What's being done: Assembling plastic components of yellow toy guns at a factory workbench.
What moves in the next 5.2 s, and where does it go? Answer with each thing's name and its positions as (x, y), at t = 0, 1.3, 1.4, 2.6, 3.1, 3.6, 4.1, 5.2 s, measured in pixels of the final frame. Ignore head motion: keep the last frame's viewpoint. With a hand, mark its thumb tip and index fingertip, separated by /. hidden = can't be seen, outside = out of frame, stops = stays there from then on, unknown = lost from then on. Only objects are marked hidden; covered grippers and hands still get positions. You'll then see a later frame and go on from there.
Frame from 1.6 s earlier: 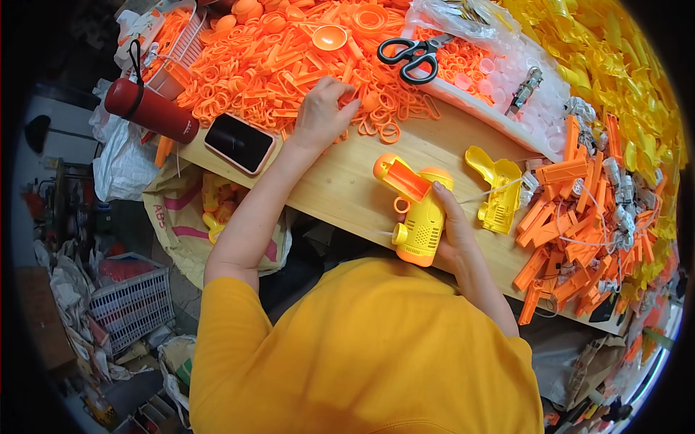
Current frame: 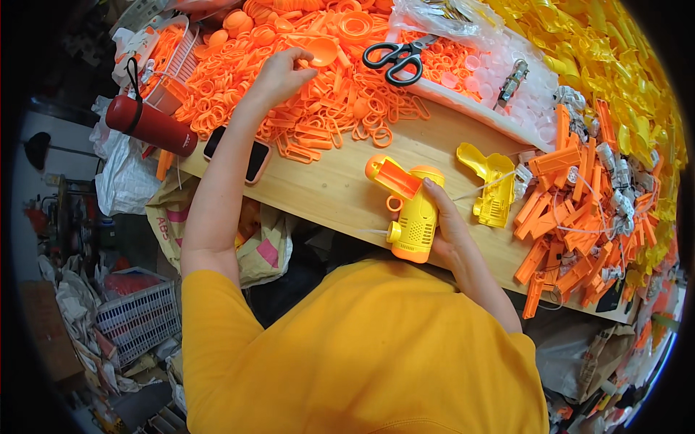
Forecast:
yellow toy bubble gun: (417, 213) (396, 213) (396, 215) (423, 192) (466, 174) (458, 176) (459, 176) (394, 162)
small orange sight piece: hidden (413, 168) (415, 176) (447, 192) hidden hidden hidden (400, 143)
small orange round cap: hidden hidden hidden hidden (376, 139) (411, 179) (417, 180) hidden
left hand: (309, 72)/(311, 59) (407, 162)/(413, 158) (410, 172)/(415, 168) (370, 114)/(370, 107) (372, 148)/(373, 144) (404, 176)/(403, 152) (440, 227)/(421, 170) (356, 169)/(371, 159)
right hand: (428, 178)/(407, 181) (434, 174)/(380, 192) (434, 173)/(378, 194) (450, 178)/(409, 174) (494, 169)/(459, 149) (474, 171)/(450, 149) (468, 171)/(445, 150) (457, 174)/(457, 166)

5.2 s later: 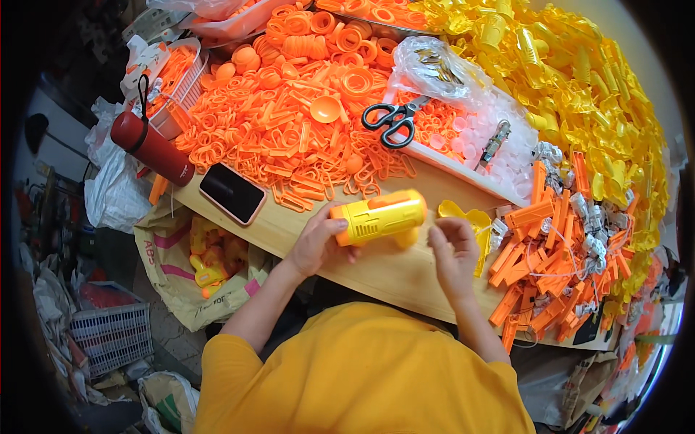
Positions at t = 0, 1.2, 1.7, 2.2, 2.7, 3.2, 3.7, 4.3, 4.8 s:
small orange sight piece: (387, 200) (374, 205) (374, 205) (374, 205) (374, 205) (374, 205) hidden hidden hidden
orange oval label frame: hidden hidden hidden (320, 177) (309, 172) (324, 170) (394, 221) stops
small Bubble label plate: hidden hidden hidden (451, 78) (451, 111) (414, 205) (396, 221) stops
left hand: (346, 222)/(359, 212) (330, 191)/(324, 179) (336, 186)/(327, 183) (322, 189)/(319, 191) (310, 177)/(308, 172) (319, 179)/(319, 170) (373, 217)/(382, 207) stops
right hand: (437, 229)/(437, 222) (435, 69)/(442, 62) (428, 54)/(436, 57) (454, 76)/(458, 81) (462, 120)/(461, 119) (428, 209)/(428, 201) (416, 225)/(413, 213) (414, 226)/(408, 212) (416, 222)/(413, 209)

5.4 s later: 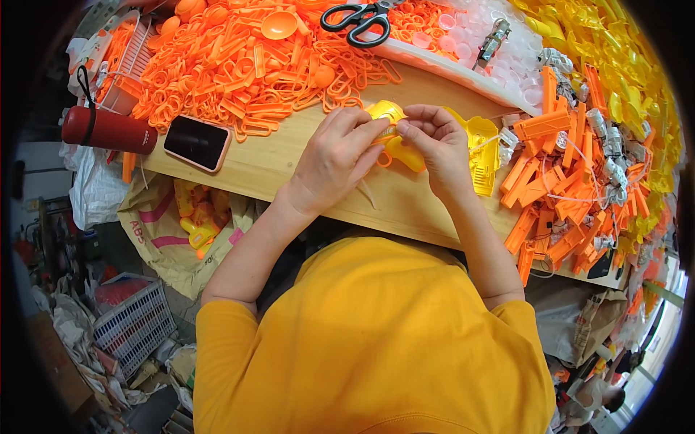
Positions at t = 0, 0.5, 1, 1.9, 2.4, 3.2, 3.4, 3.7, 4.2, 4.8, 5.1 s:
yellow toy bubble gun: (384, 117) (378, 124) (371, 142) (350, 150) (351, 153) (366, 175) (371, 170) (367, 170) (361, 155) (369, 151) (369, 151)
small orange round cap: hidden hidden hidden (324, 180) (325, 180) hidden hidden hidden hidden (397, 164) (397, 164)
orange oval label frame: (388, 129) (374, 127) (370, 142) (361, 145) (361, 146) hidden hidden hidden hidden hidden hidden
small Bubble label plate: (388, 128) (374, 127) (370, 142) (361, 145) (362, 146) hidden hidden hidden hidden hidden hidden
left hand: (377, 147)/(384, 124) (367, 136)/(372, 119) (363, 150)/(367, 134) (347, 146)/(351, 126) (352, 149)/(355, 129) (377, 188)/(363, 135) (376, 187)/(368, 136) (357, 168)/(360, 122) (306, 100)/(297, 93) (286, 96)/(290, 83) (280, 108)/(289, 88)
right hand: (401, 124)/(406, 109) (394, 141)/(402, 109) (381, 162)/(395, 138) (373, 137)/(373, 127) (373, 139)/(370, 130) (398, 184)/(381, 126) (380, 190)/(370, 133) (380, 193)/(375, 135) (396, 176)/(366, 120) outside outside

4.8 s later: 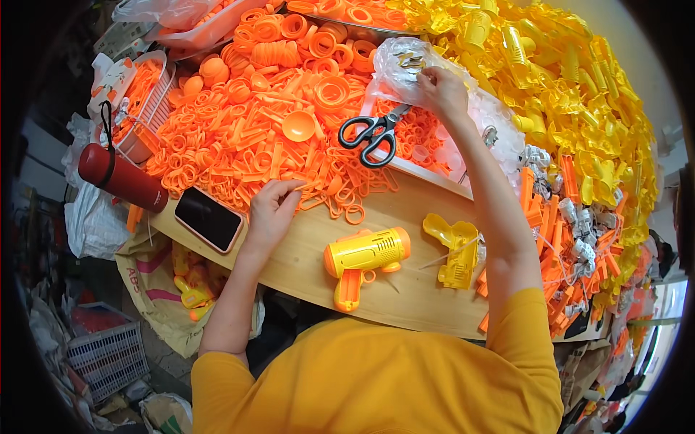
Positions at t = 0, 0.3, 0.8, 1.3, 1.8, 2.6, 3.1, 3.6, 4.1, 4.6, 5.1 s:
orange oval label frame: (303, 188) (302, 197) (309, 204) (320, 189) (386, 217) (390, 230) (391, 231) (392, 236) (359, 246) (362, 254) (353, 255)
small Bubble label plate: hidden hidden (428, 71) (422, 112) (397, 213) (391, 230) (390, 231) (392, 235) (359, 246) (362, 254) (353, 255)
left hand: (296, 193)/(300, 181) (290, 203)/(298, 186) (295, 205)/(302, 190) (299, 190)/(302, 176) (364, 219)/(369, 205) (368, 230)/(372, 219) (371, 235)/(376, 222) (382, 246)/(390, 237) (354, 255)/(356, 234) (350, 262)/(356, 249) (339, 262)/(342, 245)
right hand: (419, 75)/(424, 72) (409, 79)/(417, 77) (429, 71)/(435, 72) (437, 112)/(437, 99) (417, 212)/(415, 198) (414, 232)/(406, 217) (413, 231)/(412, 215) (402, 255)/(426, 246) (389, 248)/(400, 229) (378, 242)/(379, 235) (366, 247)/(377, 239)

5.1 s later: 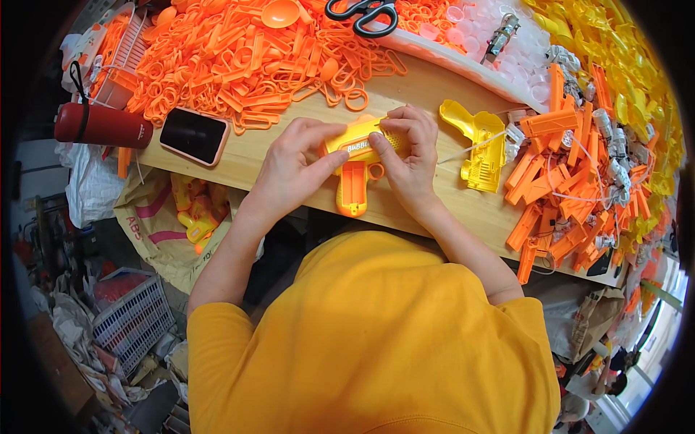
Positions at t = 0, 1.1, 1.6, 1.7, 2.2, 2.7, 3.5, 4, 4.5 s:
yellow toy bubble gun: (363, 143) (357, 145) (355, 143) (351, 141) (178, 213) hidden hidden hidden hidden
orange oval label frame: (357, 146) (356, 147) (348, 149) (340, 149) hidden hidden hidden hidden hidden
small Bubble label plate: (357, 146) (356, 147) (348, 149) (340, 149) hidden hidden hidden hidden hidden
yellow gun half shell: (483, 143) (483, 143) (483, 143) (483, 143) (470, 133) (440, 138) (427, 121) stops
orange battery box with wired motor: hidden hidden hidden hidden hidden (546, 128) (535, 129) (454, 121) (442, 138)
left hand: (341, 154)/(343, 133) (349, 153)/(343, 132) (337, 157)/(333, 130) (326, 160)/(323, 130) (154, 222)/(145, 201) (416, 154)/(430, 119) (493, 156)/(482, 134) (494, 108)/(484, 107) (509, 146)/(497, 148)
right hand: (373, 137)/(386, 127) (372, 138)/(386, 128) (386, 136)/(400, 121) (395, 135)/(410, 120) (455, 133)/(465, 132) (480, 137)/(484, 122) (543, 154)/(556, 130) (493, 170)/(514, 151) (491, 171)/(478, 138)

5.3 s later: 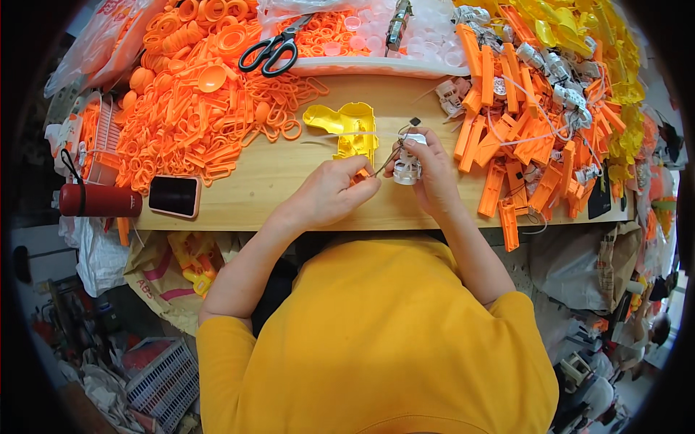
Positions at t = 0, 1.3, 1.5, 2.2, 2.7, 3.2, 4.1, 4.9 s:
yellow gun half shell: (353, 128) (353, 128) (353, 128) (356, 133) (380, 164) (384, 169) stops
orange battery box with wired motor: (367, 174) (351, 197) (346, 198) (376, 182) (378, 176) (383, 169) (366, 148) (380, 161)
left hand: (372, 182)/(365, 187) (373, 162)/(368, 160) (362, 179)/(346, 175) (377, 196)/(377, 166) (378, 187)/(386, 172) (379, 165)/(388, 146) (366, 168)/(359, 166) (373, 173)/(366, 172)
right hand: (409, 142)/(406, 135) (374, 160)/(382, 148) (381, 150)/(393, 142) (409, 123)/(400, 137) (413, 132)/(406, 139) (402, 144)/(396, 151) (354, 136)/(354, 117) (407, 157)/(398, 134)

